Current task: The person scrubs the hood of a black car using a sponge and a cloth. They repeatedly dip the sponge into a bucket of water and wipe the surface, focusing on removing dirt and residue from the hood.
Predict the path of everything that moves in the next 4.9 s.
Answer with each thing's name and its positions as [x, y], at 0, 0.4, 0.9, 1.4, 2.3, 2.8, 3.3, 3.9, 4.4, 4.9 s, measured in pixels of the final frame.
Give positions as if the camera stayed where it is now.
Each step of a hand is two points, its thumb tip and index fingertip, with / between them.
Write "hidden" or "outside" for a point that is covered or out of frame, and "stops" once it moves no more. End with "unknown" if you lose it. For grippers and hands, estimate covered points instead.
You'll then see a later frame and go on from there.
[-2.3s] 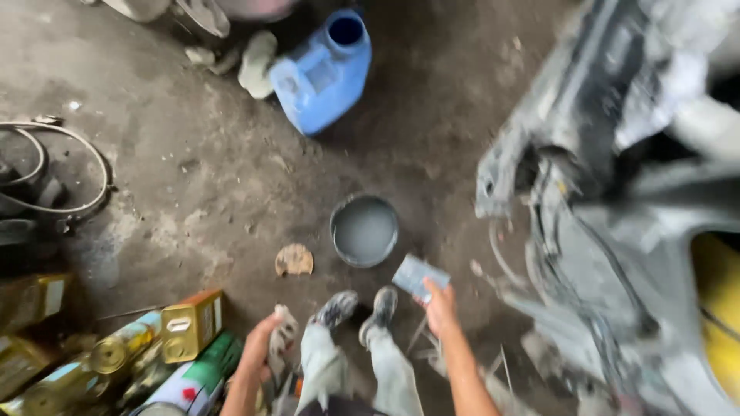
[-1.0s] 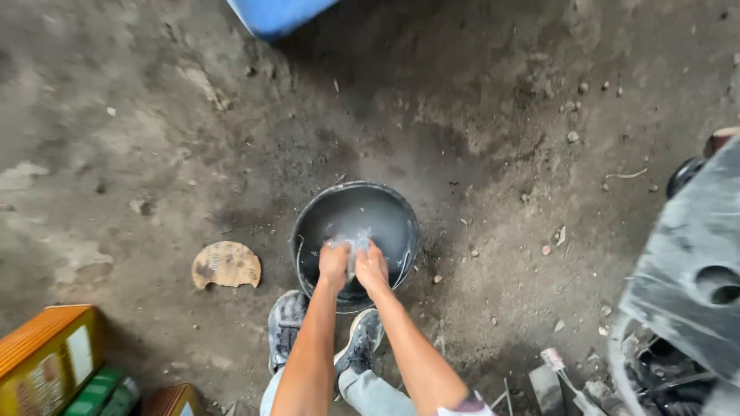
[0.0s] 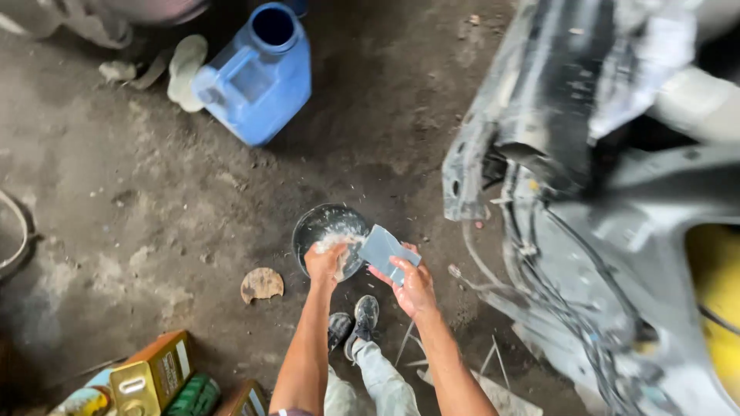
crumpled beige cloth: [336, 245] [325, 268] [345, 316] [617, 389] hidden hidden hidden hidden hidden hidden
flat blue-gray sponge: [387, 254] [420, 309] outside outside hidden hidden hidden hidden hidden hidden
left hand: [343, 243]/[338, 240] [344, 269]/[335, 269] [369, 307]/[358, 298] unknown
right hand: [394, 260]/[399, 243] [424, 321]/[429, 283] outside/[519, 384] outside unknown

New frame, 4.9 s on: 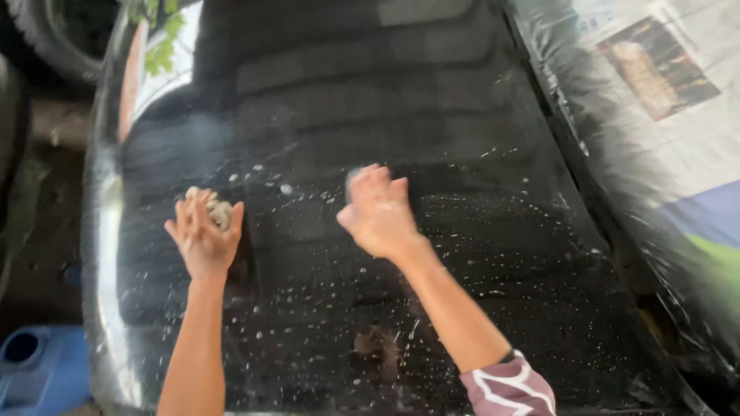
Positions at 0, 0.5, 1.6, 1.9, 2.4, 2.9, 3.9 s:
crumpled beige cloth: [213, 208] [217, 210] [214, 205] [211, 204] [267, 187] [265, 177] [260, 174]
flat blue-gray sponge: [358, 185] [348, 177] [322, 157] [377, 137] [329, 154] [277, 147] [411, 89]
left hand: [240, 208]/[209, 194] [237, 206]/[209, 194] [233, 203]/[206, 189] [233, 200]/[206, 187] [280, 184]/[272, 172] [278, 178]/[264, 163] [277, 179]/[260, 165]
right hand: [359, 207]/[375, 180] [341, 201]/[360, 167] [320, 181]/[328, 161] [371, 159]/[381, 146] [339, 173]/[347, 151] [292, 168]/[291, 135] [399, 112]/[410, 100]

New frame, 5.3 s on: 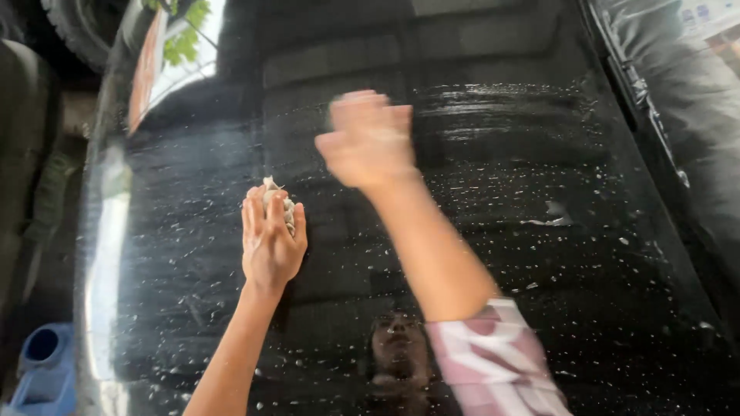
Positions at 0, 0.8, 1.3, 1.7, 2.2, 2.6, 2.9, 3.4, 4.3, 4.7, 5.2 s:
crumpled beige cloth: [282, 206] [284, 207] [281, 204] [280, 208] [273, 214] [270, 217] [269, 221] [281, 218] [521, 380] [224, 357] [239, 350]
flat blue-gray sponge: [345, 112] [290, 131] [417, 125] [517, 157] [391, 213] [333, 269] [519, 252] [512, 280] [415, 372] [370, 414] outside
left hand: [298, 208]/[282, 195] [296, 209]/[283, 197] [295, 210]/[282, 199] [293, 211]/[280, 202] [288, 215]/[277, 207] [290, 220]/[277, 210] [289, 221]/[275, 211] [299, 221]/[286, 211] [513, 382]/[504, 362] [245, 349]/[223, 342] [256, 352]/[226, 334]
right hand: [344, 142]/[358, 121] [292, 155]/[306, 122] [403, 151]/[422, 124] [491, 180]/[501, 162] [383, 238]/[395, 216] [341, 299]/[362, 265] [490, 268]/[511, 248] [488, 311]/[506, 294] [439, 393]/[458, 355] outside/[390, 401] outside

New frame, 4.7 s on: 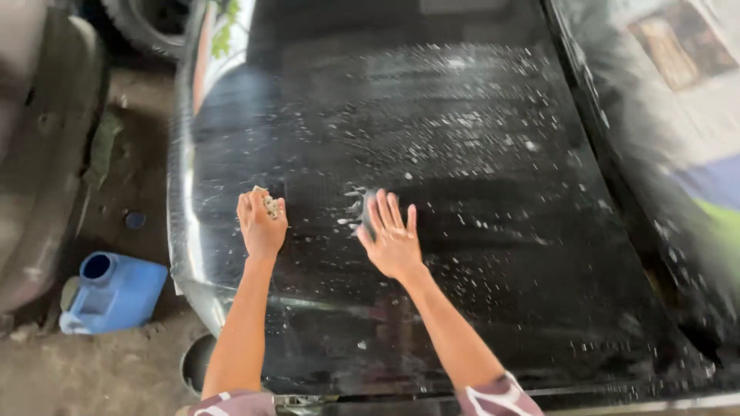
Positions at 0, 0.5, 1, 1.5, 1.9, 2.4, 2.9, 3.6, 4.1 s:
crumpled beige cloth: [268, 203] [279, 198] [275, 197] [274, 190] [273, 186] [273, 181] [273, 185] [270, 191] [258, 198]
flat blue-gray sponge: [373, 210] [331, 215] [421, 211] [466, 194] [525, 186] [501, 202] [560, 160] [487, 157] [400, 163]
left hand: [282, 200]/[267, 192] [291, 200]/[269, 186] [286, 192]/[268, 180] [285, 184]/[269, 177] [285, 181]/[269, 176] [284, 180]/[270, 176] [284, 181]/[269, 179] [283, 187]/[268, 181] [272, 195]/[255, 186]
right hand: [374, 226]/[386, 200] [329, 239]/[342, 219] [408, 230]/[425, 207] [457, 209]/[481, 185] [510, 206]/[532, 188] [516, 213]/[539, 187] [531, 181]/[554, 161] [503, 154]/[523, 132] [410, 178]/[424, 151]

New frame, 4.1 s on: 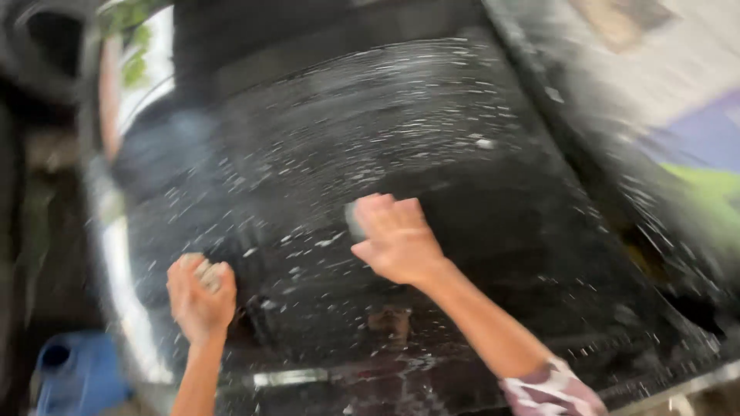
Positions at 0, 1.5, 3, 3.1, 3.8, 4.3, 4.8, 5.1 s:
crumpled beige cloth: [206, 274] [207, 282] [277, 206] [281, 212] [284, 210] [278, 206] [277, 217] [276, 209]
flat blue-gray sponge: [361, 217] [532, 158] [446, 94] [298, 120] [261, 104] [480, 69] [404, 100] [372, 143]
left hand: [222, 267]/[200, 261] [222, 274]/[199, 267] [296, 206]/[275, 192] [296, 205]/[273, 190] [298, 205]/[276, 190] [293, 206]/[271, 190] [289, 214]/[271, 198] [286, 208]/[272, 197]
right hand: [374, 233]/[386, 201] [498, 169]/[510, 162] [433, 108]/[448, 96] [305, 143]/[316, 117] [270, 121]/[279, 89] [456, 84]/[469, 77] [392, 121]/[407, 108] [372, 163]/[383, 142]

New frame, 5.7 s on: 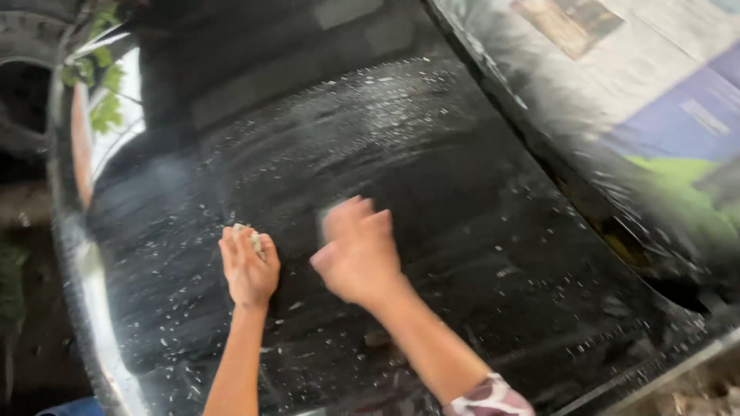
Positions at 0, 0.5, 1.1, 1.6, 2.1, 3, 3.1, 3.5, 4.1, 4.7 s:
crumpled beige cloth: [252, 239] [255, 237] [248, 234] [346, 304] [343, 303] [344, 293] [345, 296] [345, 294] [340, 294] [649, 263]
flat blue-gray sponge: [335, 221] [414, 226] [437, 288] [475, 284] [564, 285] [646, 299] [650, 303] [657, 301] [688, 278] [681, 327]
left hand: [264, 235]/[252, 227] [265, 232]/[251, 225] [259, 231]/[249, 228] [356, 300]/[349, 293] [358, 299]/[348, 288] [357, 291]/[347, 282] [358, 290]/[348, 281] [357, 290]/[346, 281] [351, 292]/[341, 282] [650, 291]/[653, 277]
right hand: [338, 242]/[355, 204] [419, 249]/[437, 221] [445, 301]/[469, 263] [458, 314]/[473, 294] [526, 308]/[557, 289] [599, 308]/[641, 301] [608, 302]/[650, 298] [616, 303]/[664, 305] [648, 290]/[682, 281] [687, 341]/[688, 327]

